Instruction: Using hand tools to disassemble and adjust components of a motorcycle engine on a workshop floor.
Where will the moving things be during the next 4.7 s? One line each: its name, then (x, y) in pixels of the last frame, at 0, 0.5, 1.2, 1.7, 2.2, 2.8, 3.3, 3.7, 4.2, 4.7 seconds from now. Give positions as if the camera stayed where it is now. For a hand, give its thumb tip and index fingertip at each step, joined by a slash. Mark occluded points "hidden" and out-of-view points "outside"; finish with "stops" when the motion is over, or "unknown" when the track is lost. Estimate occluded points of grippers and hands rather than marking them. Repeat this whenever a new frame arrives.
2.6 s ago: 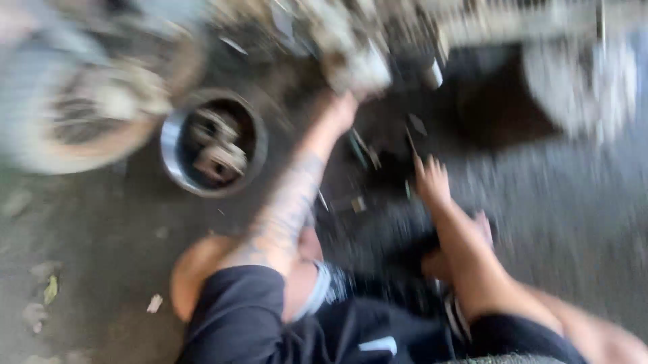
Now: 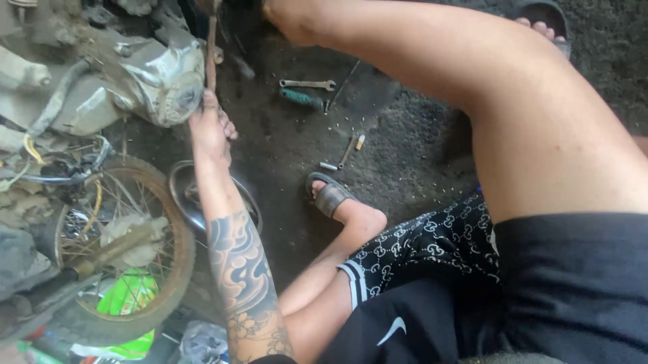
claw hammer with black handle: hidden hidden (227, 1) outside (204, 3) outside outside (212, 7) outside outside
rusty gear shift lever with chrome pad: (212, 59) (211, 59) (198, 76) (201, 102) (207, 115) (218, 129) (220, 125) (217, 117) stops
left hand: (205, 87)/(222, 87) (206, 86)/(219, 102) (195, 104)/(205, 124) (201, 113)/(210, 107) (204, 119)/(211, 135) (207, 126)/(221, 127) (208, 128)/(216, 129) (203, 123)/(210, 121) stops

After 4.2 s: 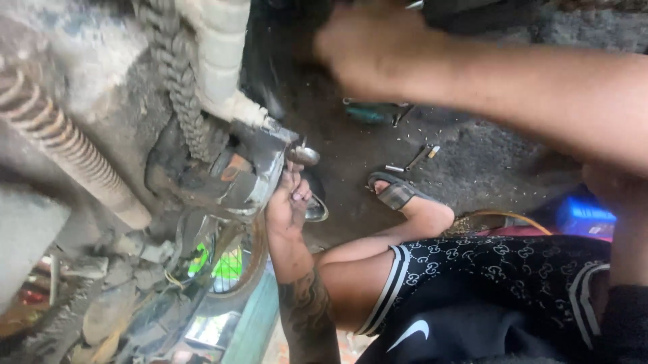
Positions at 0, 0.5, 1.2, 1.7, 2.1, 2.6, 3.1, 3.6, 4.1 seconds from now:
claw hammer with black handle: (283, 76) (277, 46) hidden hidden hidden (279, 78) (281, 77) stops
rusty gear shift lever with chrome pad: (298, 162) (298, 160) (300, 152) (300, 152) (299, 156) (301, 154) (302, 155) (300, 149) (301, 148)
right hand: (358, 65)/(356, 73) (341, 62)/(288, 40) (355, 58)/(317, 55) (320, 60)/(293, 13) (320, 69)/(299, 28) (351, 88)/(306, 81) (348, 57)/(298, 31) (360, 81)/(314, 63) (371, 74)/(318, 62)

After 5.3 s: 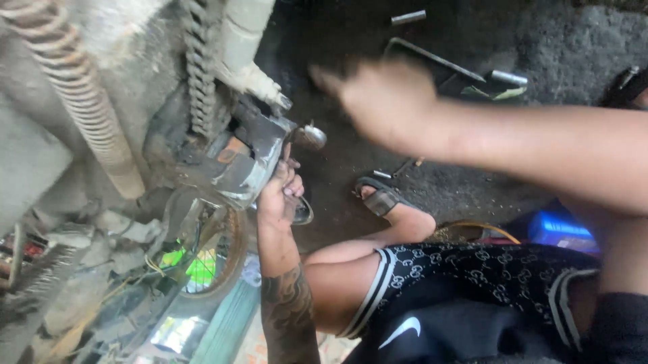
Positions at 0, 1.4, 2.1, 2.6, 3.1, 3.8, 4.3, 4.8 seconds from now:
claw hammer with black handle: (289, 76) (366, 37) hidden hidden hidden hidden (424, 118) (424, 118)
rusty gear shift lever with chrome pad: (296, 140) (294, 135) (298, 45) (296, 79) (283, 61) (322, 75) (306, 110) (301, 112)
left hand: (283, 163)/(289, 145) (288, 156)/(291, 133) (280, 145)/(268, 99) unknown
right hand: (352, 90)/(314, 66) (402, 64)/(376, 43) (317, 94)/(309, 77) (309, 104)/(310, 104) (287, 95)/(289, 92) (323, 91)/(333, 81) (339, 93)/(350, 89) (325, 97)/(354, 94)

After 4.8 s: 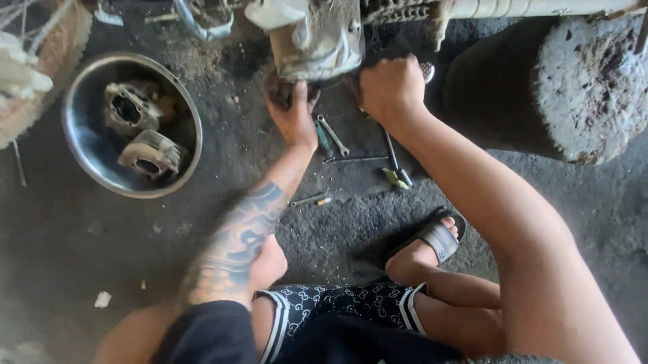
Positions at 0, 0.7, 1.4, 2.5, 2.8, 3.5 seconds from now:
rusty gear shift lever with chrome pad: (347, 80) (323, 102) (315, 105) (319, 97) stops
left hand: (297, 84)/(277, 76) (307, 71)/(298, 71) (290, 81)/(290, 70) (297, 78)/(297, 64) stops
right hand: (369, 88)/(382, 102) (359, 62)/(403, 79) (373, 48)/(410, 61) (379, 46)/(425, 71) (376, 48)/(425, 71) (374, 50)/(414, 65)

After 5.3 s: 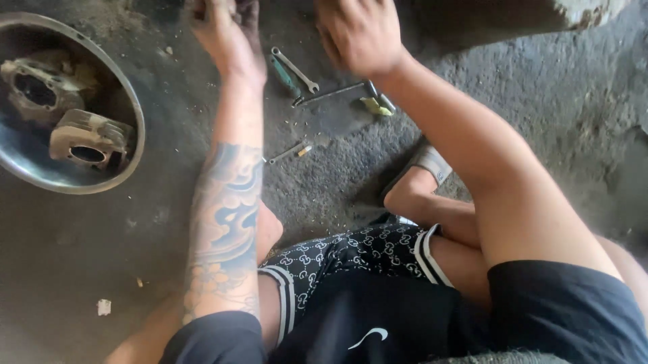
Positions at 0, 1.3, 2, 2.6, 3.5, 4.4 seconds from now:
claw hammer with black handle: hidden (350, 36) (446, 116) (440, 110) (438, 120) (440, 121)
gray-handled screwdriver: hidden (124, 265) (169, 222) (261, 144) (293, 59) (279, 65)
left hand: outside/(215, 3) (88, 258)/(64, 243) (154, 210)/(144, 223) (273, 170)/(276, 154) (290, 52)/(287, 56) (273, 62)/(282, 75)
right hand: (326, 17)/(331, 18) (385, 55)/(394, 49) (494, 115)/(510, 101) (467, 124)/(471, 119) (459, 136)/(464, 134) (459, 137)/(462, 132)

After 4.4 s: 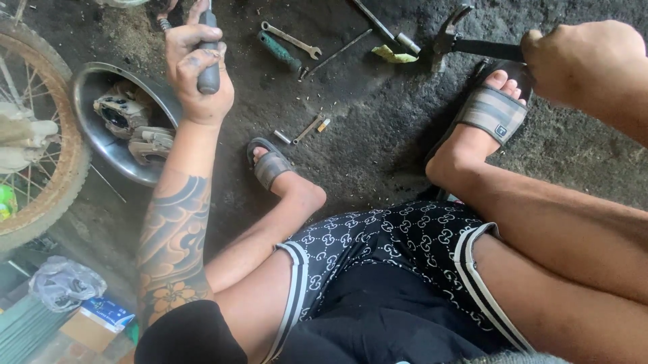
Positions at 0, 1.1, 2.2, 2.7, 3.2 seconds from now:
claw hammer with black handle: (484, 49) (483, 50) (481, 44) outside outside
gray-handled screwdriver: (209, 51) (206, 39) (182, 10) outside outside
left hand: (218, 45)/(216, 60) (218, 29)/(210, 38) (206, 3)/(183, 0) outside outside
right hand: (538, 62)/(549, 52) (546, 61)/(547, 47) (539, 57)/(549, 53) (479, 51)/(499, 38) (385, 32)/(408, 1)

